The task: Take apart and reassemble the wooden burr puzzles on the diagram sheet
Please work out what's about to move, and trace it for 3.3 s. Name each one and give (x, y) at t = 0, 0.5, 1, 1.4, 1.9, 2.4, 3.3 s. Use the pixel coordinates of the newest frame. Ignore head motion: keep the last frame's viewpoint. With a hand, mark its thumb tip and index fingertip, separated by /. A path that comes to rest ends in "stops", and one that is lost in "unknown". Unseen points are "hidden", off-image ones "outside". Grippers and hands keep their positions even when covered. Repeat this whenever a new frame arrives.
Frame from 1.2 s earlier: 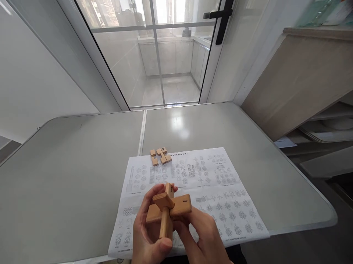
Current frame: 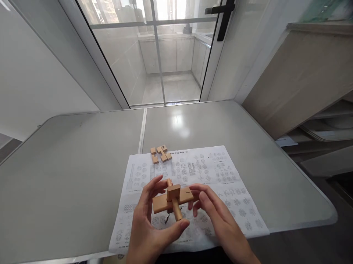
flat wooden slat with side notch, marked 1: (174, 194) (184, 205) (201, 193) (191, 209) (182, 230) (207, 206) (187, 188)
flat wooden slat with side notch, marked 3: (173, 200) (192, 207) (202, 202) (196, 211) (188, 221) (178, 213) (170, 208)
flat wooden slat with closed oval slot: (175, 206) (191, 203) (200, 197) (195, 206) (190, 222) (178, 217) (170, 212)
left hand: (185, 217)/(161, 177) (199, 239)/(173, 181) (181, 209)/(186, 208) outside/(177, 183) (204, 257)/(176, 185) (191, 236)/(171, 182) (176, 222)/(165, 184)
right hand: (197, 192)/(186, 192) (200, 196)/(191, 195) (206, 197)/(199, 204) (203, 202)/(195, 200) (195, 213)/(192, 214) (210, 195)/(202, 196) (198, 190)/(197, 183)

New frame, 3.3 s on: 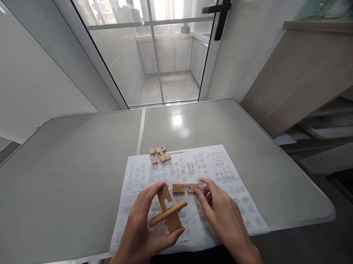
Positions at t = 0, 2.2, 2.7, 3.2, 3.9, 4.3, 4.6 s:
flat wooden slat with side notch, marked 3: (169, 209) (190, 239) (192, 244) (166, 226) (189, 210) (185, 205) (192, 207)
flat wooden slat with closed oval slot: (169, 213) hidden (216, 253) (237, 230) (197, 178) (194, 181) (195, 181)
left hand: (175, 222)/(164, 185) (178, 222)/(194, 217) (180, 228)/(192, 225) (157, 218)/(169, 213) (175, 198)/(171, 209) (171, 194)/(165, 201) (185, 197)/(184, 188)

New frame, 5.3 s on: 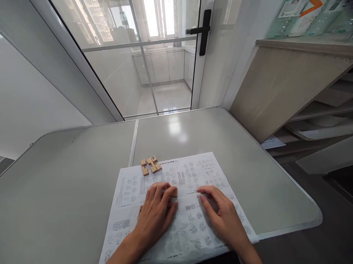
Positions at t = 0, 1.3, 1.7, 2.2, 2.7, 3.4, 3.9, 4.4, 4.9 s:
flat wooden slat with side notch, marked 1: hidden (144, 196) (144, 196) (144, 196) (138, 195) (130, 189) (133, 187) stops
flat wooden slat with side notch, marked 3: (141, 210) (139, 209) (139, 209) (139, 209) (135, 206) (121, 198) stops
flat wooden slat with closed oval slot: (172, 193) (150, 187) (150, 187) (150, 187) (145, 185) (135, 180) stops
small pale notched wooden block: (145, 167) (145, 167) (148, 169) (140, 165) (172, 194) (158, 187) (166, 199) (162, 195) (171, 175)
small pale wooden block with wide notch: (152, 165) (152, 165) (152, 168) (145, 163) (178, 192) (162, 186) (171, 196) stops
small pale notched wooden block with black mark: (157, 164) (157, 164) (157, 166) (149, 161) (183, 190) (167, 183) (177, 195) (180, 197) (180, 197)
left hand: (172, 203)/(177, 191) (156, 185)/(152, 168) (161, 171)/(155, 158) (153, 166)/(147, 156) (185, 201)/(183, 177) (169, 192)/(168, 173) (178, 207)/(178, 183) (168, 210)/(168, 184) (176, 188)/(173, 165)
right hand: (203, 196)/(198, 194) (201, 198)/(197, 199) (202, 199)/(197, 201) (203, 199)/(198, 202) (203, 199)/(198, 201) (203, 199)/(197, 201) (202, 199)/(197, 201) (200, 200)/(196, 202) (180, 207)/(175, 199)

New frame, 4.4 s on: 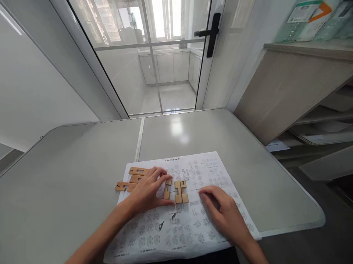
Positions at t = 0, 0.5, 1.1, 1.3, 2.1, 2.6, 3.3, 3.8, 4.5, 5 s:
small pale notched wooden block: (167, 188) (176, 170) (172, 166) (171, 166) (172, 168) (172, 168) stops
small pale notched wooden block with black mark: (184, 191) (185, 192) (191, 149) (188, 153) (179, 165) (176, 168) (173, 168) (173, 170) (174, 174) (177, 168)
left hand: (173, 203)/(173, 178) (182, 182)/(179, 160) (178, 175)/(173, 156) (177, 173)/(172, 157) (179, 176)/(174, 160) (180, 177)/(174, 160) (180, 177)/(174, 161) (180, 178)/(174, 161) (179, 180)/(174, 159) (176, 175)/(173, 162)
right hand: (205, 194)/(200, 196) (185, 200)/(180, 193) (194, 154)/(193, 150) (192, 152)/(190, 152) (183, 161)/(180, 162) (181, 164)/(178, 163) (179, 170)/(176, 166) (180, 171)/(176, 170) (179, 173)/(177, 170) (177, 177)/(181, 174)

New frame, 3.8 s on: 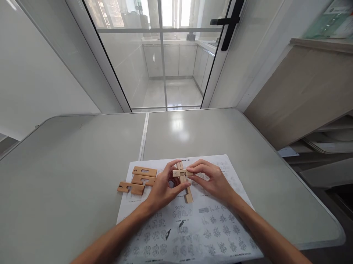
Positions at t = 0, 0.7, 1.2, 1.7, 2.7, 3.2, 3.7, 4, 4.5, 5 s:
small pale notched wooden block: (181, 172) (182, 172) (180, 172) (178, 167) (181, 172) (185, 173) (183, 178) (182, 181) stops
small pale wooden block with wide notch: (188, 194) (188, 194) (188, 194) (189, 193) (192, 178) (189, 181) (189, 185) stops
small pale notched wooden block with black mark: (183, 173) (183, 178) (187, 171) (184, 175) (186, 170) (190, 171) (190, 175) (191, 176) (188, 177) (189, 178)
left hand: (190, 182)/(183, 162) (190, 185)/(184, 161) (187, 180)/(183, 164) (177, 165)/(181, 171) (180, 176)/(185, 159) (183, 180)/(186, 160) (192, 191)/(192, 167) (191, 191)/(194, 171) (195, 194)/(190, 168) (194, 195)/(189, 165)
right hand: (191, 175)/(186, 173) (190, 177)/(187, 173) (188, 181)/(191, 178) (187, 212)/(181, 181) (196, 175)/(186, 174) (190, 176)/(183, 170) (188, 182)/(187, 180) (189, 184)/(185, 182) (191, 176)/(184, 174) (191, 178)/(197, 184)

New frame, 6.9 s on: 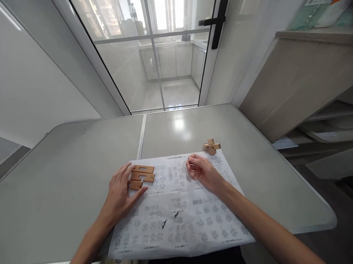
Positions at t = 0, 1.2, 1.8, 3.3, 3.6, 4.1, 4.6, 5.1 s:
flat wooden slat with side notch, marked 1: (142, 177) (159, 182) (154, 187) stops
flat wooden slat with side notch, marked 3: (133, 185) (153, 194) (149, 194) (143, 189) (153, 186) (154, 185) (150, 190) (151, 186)
flat wooden slat with closed oval slot: (143, 169) (166, 175) (162, 177) (161, 171) (162, 170) (161, 173) (156, 178) (149, 190)
left hand: (144, 184)/(137, 165) (163, 194)/(151, 168) (154, 202)/(142, 181) (141, 194)/(146, 202) (155, 189)/(160, 194) (154, 188)/(159, 196) (151, 190)/(156, 198) (150, 190)/(155, 199)
right hand: (189, 159)/(192, 165) (181, 174)/(184, 175) (175, 190)/(166, 181) (166, 174)/(162, 177) (166, 175)/(161, 173) (168, 180)/(157, 168) (167, 186)/(154, 175) (162, 195)/(146, 186)

